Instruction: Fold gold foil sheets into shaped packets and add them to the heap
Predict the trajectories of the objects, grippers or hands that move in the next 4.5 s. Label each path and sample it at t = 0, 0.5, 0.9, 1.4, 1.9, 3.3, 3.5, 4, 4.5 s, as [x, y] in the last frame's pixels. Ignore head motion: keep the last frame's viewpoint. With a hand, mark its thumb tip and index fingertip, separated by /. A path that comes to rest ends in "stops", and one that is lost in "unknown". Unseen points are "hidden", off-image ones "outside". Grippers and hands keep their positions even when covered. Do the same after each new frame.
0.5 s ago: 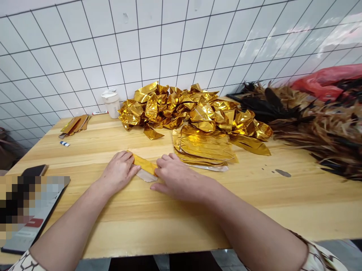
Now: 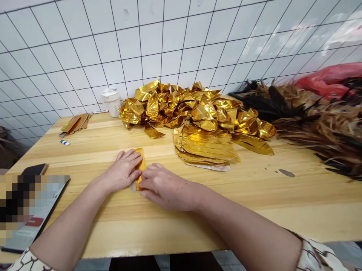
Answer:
gold foil sheet with pale backing: [139, 169] [138, 167] [145, 160] [143, 157] [144, 157] [145, 156] [145, 155] [144, 156] [143, 158]
left hand: [139, 169]/[145, 164] [132, 167]/[142, 167] [142, 169]/[146, 169] [145, 177]/[148, 162] [145, 180]/[145, 163] [145, 177]/[147, 165] [145, 177]/[147, 166] [143, 176]/[145, 168] [134, 167]/[132, 172]
right hand: [142, 190]/[142, 190] [146, 172]/[141, 163] [143, 173]/[148, 164] [140, 175]/[142, 160] [145, 176]/[150, 159] [143, 186]/[142, 165] [143, 184]/[142, 164] [142, 180]/[141, 164] [153, 169]/[154, 168]

